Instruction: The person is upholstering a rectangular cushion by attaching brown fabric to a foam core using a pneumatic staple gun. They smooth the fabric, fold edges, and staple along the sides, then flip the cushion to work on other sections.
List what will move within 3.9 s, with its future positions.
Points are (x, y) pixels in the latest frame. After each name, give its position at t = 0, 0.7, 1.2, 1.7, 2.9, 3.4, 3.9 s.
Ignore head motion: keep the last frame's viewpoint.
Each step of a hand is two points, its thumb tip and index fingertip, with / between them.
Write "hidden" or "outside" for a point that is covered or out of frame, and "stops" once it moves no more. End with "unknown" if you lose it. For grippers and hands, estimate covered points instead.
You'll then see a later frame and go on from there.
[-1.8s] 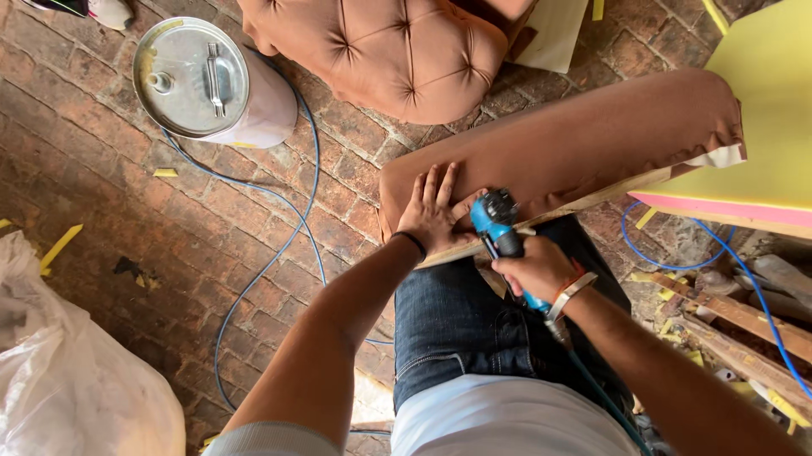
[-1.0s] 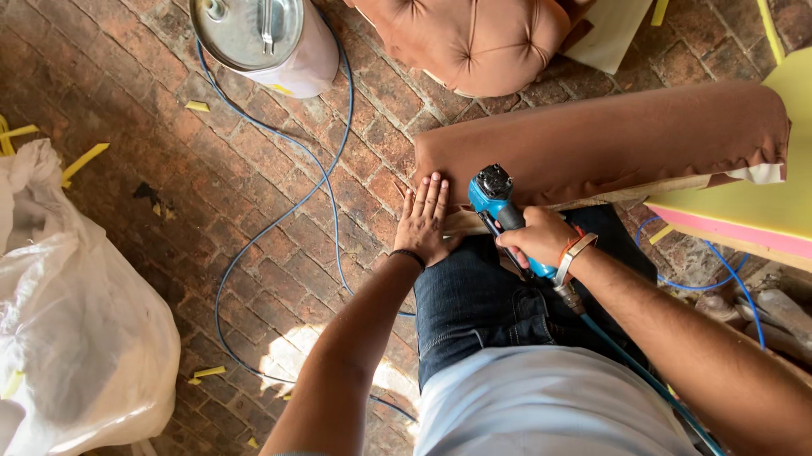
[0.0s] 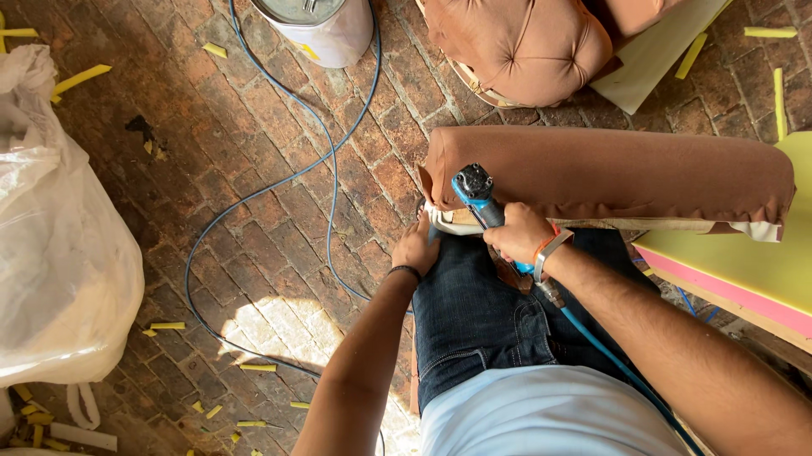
blue pneumatic staple gun: (485, 208) (666, 253) outside outside outside outside outside
rectangular cushion with taut brown upholstery: (609, 177) (608, 191) (595, 191) (597, 186) (624, 227) (687, 263) (676, 221)
left hand: (439, 238)/(424, 208) (477, 242)/(486, 210) (490, 228)/(489, 208) (577, 254)/(566, 235) (642, 262)/(637, 241) (684, 339)/(676, 324) (720, 303)/(711, 284)
right hand: (489, 236)/(501, 242) (624, 278)/(636, 267) (745, 351)/(748, 356) (761, 282)/(758, 288) (761, 455)/outside outside (792, 440)/(796, 430)

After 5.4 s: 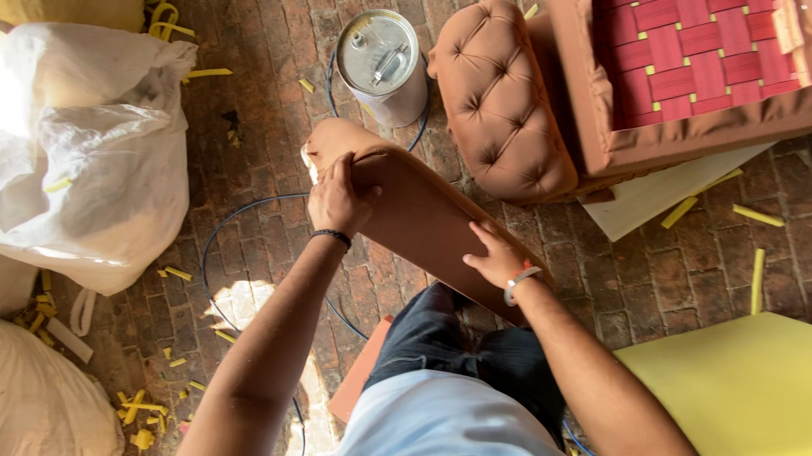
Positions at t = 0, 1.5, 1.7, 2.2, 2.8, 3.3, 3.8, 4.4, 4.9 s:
rectangular cushion with taut brown upholstery: (425, 218) (396, 233) (388, 229) (344, 226) (243, 242) (231, 234) (173, 171) (191, 72) (184, 78)
left hand: (376, 190)/(349, 151) (310, 248)/(269, 232) (276, 238)/(239, 226) (213, 227)/(197, 226) (188, 244)/(167, 238) (98, 265)/(62, 267) (36, 266)/(31, 270) (147, 172)/(109, 176) (146, 163)/(124, 156)
right hand: (465, 258)/(471, 222) (475, 240)/(493, 211) (478, 227)/(515, 201) (402, 208)/(428, 201) (197, 254)/(215, 228) (244, 184)/(250, 201) (109, 113)/(127, 113) (135, 40)/(152, 56) (134, 48)/(171, 56)

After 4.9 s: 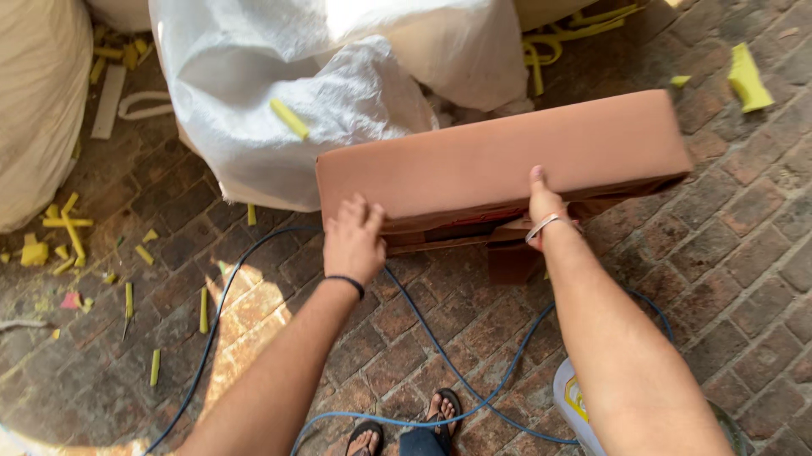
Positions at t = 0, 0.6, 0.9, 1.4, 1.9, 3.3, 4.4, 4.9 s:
rectangular cushion with taut brown upholstery: (501, 171) (464, 189) stops
left hand: (384, 240)/(379, 207) outside/(425, 443) outside outside outside unknown
right hand: (534, 166)/(536, 188) (510, 451)/(501, 442) outside outside outside outside outside outside

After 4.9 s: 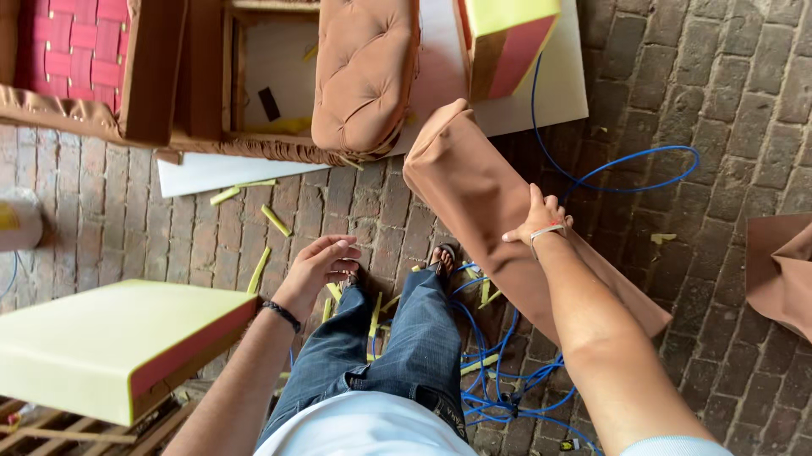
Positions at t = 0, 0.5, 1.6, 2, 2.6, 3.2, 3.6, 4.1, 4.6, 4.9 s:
rectangular foam cushion with loose brown cover: (514, 228) (473, 266) (112, 251) outside outside outside outside (3, 183) (33, 187) (41, 198)
left hand: (341, 244)/(353, 242) (323, 285)/(332, 281) (106, 361)/(144, 334) outside outside outside outside outside outside outside
right hand: (504, 241)/(535, 183) (453, 261)/(474, 233) outside outside outside outside outside outside outside outside

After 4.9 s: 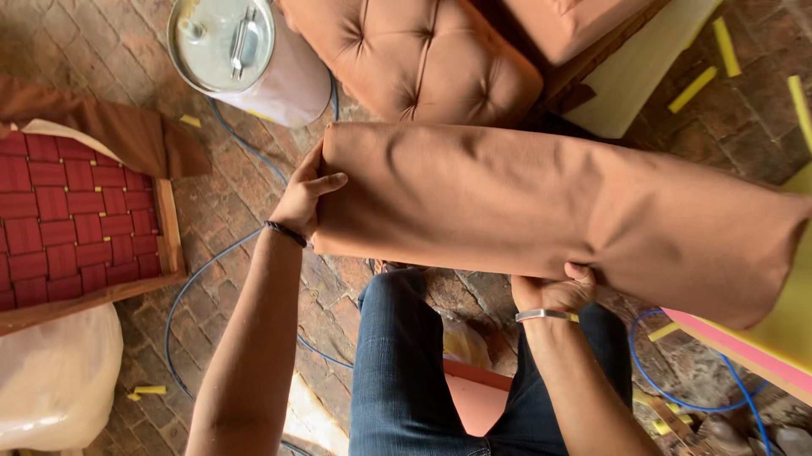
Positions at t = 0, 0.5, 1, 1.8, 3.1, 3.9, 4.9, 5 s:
rectangular foam cushion with loose brown cover: (552, 215) (551, 235) (533, 256) (453, 292) (453, 324) (468, 315) (474, 306) (473, 306)
left hand: (346, 179)/(339, 128) (347, 181)/(311, 157) (340, 204)/(318, 200) (258, 290)/(267, 272) (660, 314)/(649, 259) (676, 266)/(649, 260) (666, 258)/(626, 257) (666, 259)/(627, 256)
right hand: (574, 268)/(575, 221) (567, 283)/(554, 250) (762, 311)/(808, 295) (638, 356)/(643, 331) (702, 359)/(693, 351) (668, 296)/(666, 274) (634, 328)/(626, 320) (634, 357)/(625, 344)

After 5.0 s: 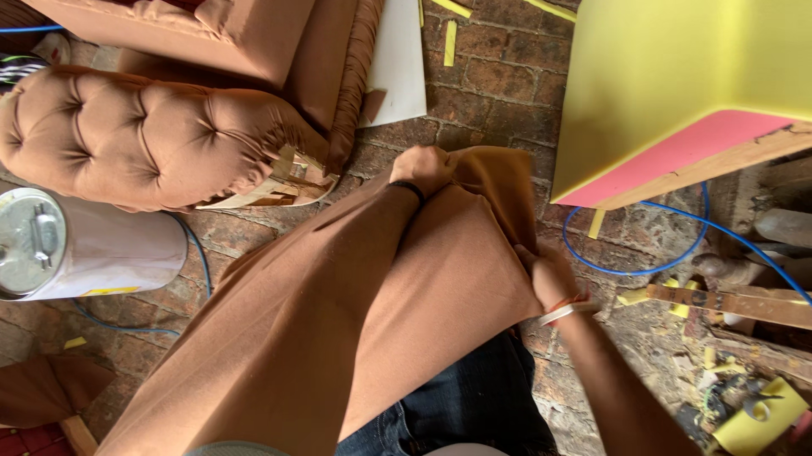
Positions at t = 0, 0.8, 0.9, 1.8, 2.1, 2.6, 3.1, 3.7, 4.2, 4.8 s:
rectangular foam cushion with loose brown cover: (349, 310) (343, 308) (333, 314) (292, 316) (309, 294) (283, 318) (290, 317) (304, 309) (294, 321) (314, 308)
left hand: (461, 152)/(443, 175) (294, 354)/(251, 325) (182, 394)/(129, 390) (215, 410)/(248, 382) (249, 375)/(261, 391) (139, 397)/(159, 386) (170, 392)/(175, 406) (164, 409)/(187, 391) (152, 407)/(167, 399) (185, 382)/(207, 381)
right hand: (513, 249)/(507, 246) (531, 199)/(544, 187) (467, 209)/(476, 185) (194, 442)/(140, 411) (208, 433)/(155, 402) (205, 419)/(165, 397) (208, 368)/(213, 364) (175, 364)/(130, 354) (150, 363)/(145, 372) (175, 371)/(168, 354)

